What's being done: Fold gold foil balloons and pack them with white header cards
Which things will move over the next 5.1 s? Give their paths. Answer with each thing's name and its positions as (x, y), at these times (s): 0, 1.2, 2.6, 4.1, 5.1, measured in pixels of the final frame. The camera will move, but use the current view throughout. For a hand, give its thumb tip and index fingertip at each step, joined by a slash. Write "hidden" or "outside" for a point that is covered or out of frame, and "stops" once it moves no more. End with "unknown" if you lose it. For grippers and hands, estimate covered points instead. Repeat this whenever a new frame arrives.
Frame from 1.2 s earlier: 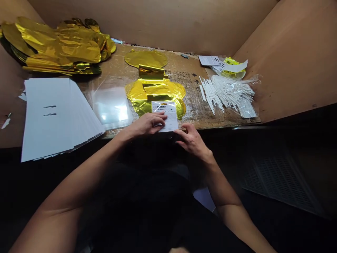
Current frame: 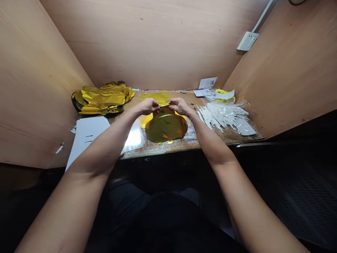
gold foil balloon: (165, 125) (167, 140) (164, 170) hidden hidden
white header card: (87, 137) (87, 137) (87, 137) (159, 169) (172, 159)
left hand: (159, 109)/(157, 112) (163, 150)/(167, 149) (161, 166)/(161, 167) unknown
right hand: (169, 107)/(168, 105) (174, 145)/(175, 141) (168, 161)/(166, 162) (164, 154)/(170, 157) (177, 152)/(179, 158)

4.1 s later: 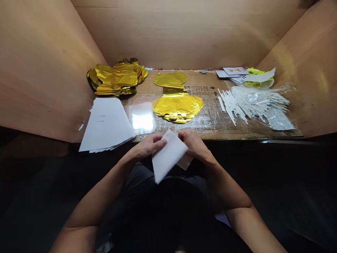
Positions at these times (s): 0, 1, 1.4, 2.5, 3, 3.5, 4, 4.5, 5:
white header card: (169, 155) (184, 147) (181, 131) (174, 144) (177, 144) (179, 149) (169, 147) (168, 151) (180, 138)
clear plastic bag: (143, 118) (143, 118) (143, 118) (143, 118) (143, 118) (148, 125) (154, 133) (164, 140) (179, 136)
right hand: (176, 140)/(182, 144) (189, 140)/(191, 146) (188, 128)/(187, 133) (181, 137)/(183, 140) (184, 140)/(179, 139) (186, 143)/(181, 142) (174, 138)/(170, 141) (175, 143)/(174, 146) (187, 147)/(187, 149)

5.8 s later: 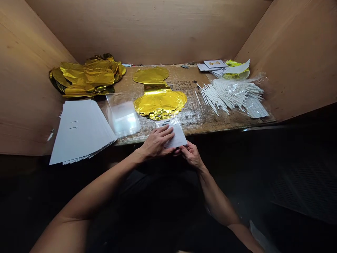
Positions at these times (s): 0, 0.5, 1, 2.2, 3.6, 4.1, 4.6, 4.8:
white header card: (173, 134) (169, 133) (172, 116) (171, 128) (216, 64) stops
clear plastic bag: (172, 132) (168, 131) (169, 116) (168, 126) hidden hidden hidden hidden
gold foil balloon: (160, 100) (160, 100) (160, 100) (160, 100) hidden (168, 104) (154, 80) (153, 80)
left hand: (172, 145)/(174, 134) (170, 145)/(172, 135) (168, 124)/(171, 125) (167, 137)/(169, 138) unknown
right hand: (179, 146)/(178, 146) (173, 144)/(172, 149) (173, 133)/(168, 133) (177, 135)/(181, 134) (228, 155)/(228, 155) (221, 170)/(218, 169) (213, 144)/(210, 139) (207, 140)/(203, 135)

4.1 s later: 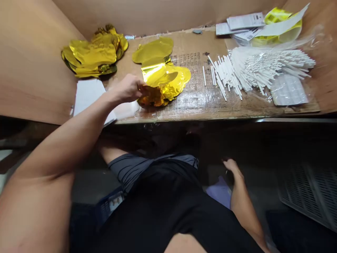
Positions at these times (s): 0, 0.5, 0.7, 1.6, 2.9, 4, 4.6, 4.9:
gold foil balloon: (160, 84) (153, 56) (149, 56) (149, 95) (159, 109) (135, 121) (120, 125) (120, 120)
white header card: (87, 97) (87, 97) (87, 97) (87, 97) (87, 97) (87, 97) (87, 97) (86, 105)
left hand: (146, 95)/(147, 93) (140, 39)/(141, 38) (154, 59)/(156, 50) (156, 120)/(163, 118) (153, 123)/(161, 120) (136, 115)/(138, 117) (132, 130)/(134, 128) (95, 106)/(80, 101)
right hand: (223, 160)/(221, 159) (210, 133)/(209, 127) (203, 128)/(201, 122) (164, 120)/(155, 109) (165, 113)/(170, 109) (149, 109)/(147, 112) (134, 120)/(132, 119) (128, 117)/(134, 120)

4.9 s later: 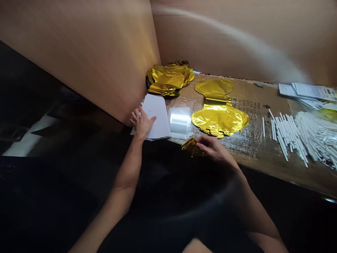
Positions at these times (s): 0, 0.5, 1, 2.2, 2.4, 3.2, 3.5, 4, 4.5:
gold foil balloon: (193, 147) (181, 137) hidden hidden hidden hidden hidden hidden hidden
white header card: (151, 115) (147, 108) (199, 157) (206, 138) (203, 138) (213, 143) (213, 146) (193, 149) (201, 149)
clear plastic bag: (180, 122) (180, 122) (180, 122) (180, 122) (180, 122) (180, 122) (174, 101) (187, 116) (200, 138)
left hand: (158, 118)/(148, 111) (149, 115)/(146, 116) (195, 139)/(192, 140) (201, 130)/(201, 127) (197, 130)/(197, 127) (177, 114)/(168, 111) (174, 108)/(170, 110) (192, 121)/(190, 125) (198, 135)/(194, 132)
right hand: (195, 144)/(196, 147) (189, 137)/(190, 139) (206, 145)/(209, 149) (220, 139)/(221, 147) (216, 144)/(219, 151) (221, 145)/(215, 139) (220, 147)/(213, 140) (204, 148)/(193, 145) (208, 150)/(204, 149)

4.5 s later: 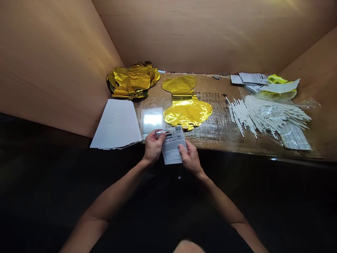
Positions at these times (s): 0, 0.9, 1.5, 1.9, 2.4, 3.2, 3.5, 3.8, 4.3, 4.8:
white header card: (173, 145) (174, 147) (173, 148) (172, 147) (203, 140) (218, 131) (218, 129) (218, 128) (215, 138) (211, 141)
clear plastic bag: (168, 135) (170, 137) (173, 140) (172, 144) (204, 140) (220, 132) (219, 129) (219, 128) (216, 138) (212, 141)
left hand: (166, 132)/(164, 131) (167, 133)/(160, 131) (165, 134)/(163, 138) (170, 132)/(168, 129) (198, 146)/(196, 133) (212, 143)/(212, 141) (212, 136)/(211, 138) (212, 136)/(211, 138) (205, 146)/(206, 148) (206, 149)/(209, 149)
right hand: (179, 144)/(176, 145) (181, 147)/(178, 145) (182, 149)/(181, 144) (181, 149)/(182, 146) (212, 148)/(210, 154) (219, 148)/(215, 157) (210, 149)/(205, 147) (209, 142)/(206, 143) (243, 167)/(246, 165) (218, 146)/(221, 144)

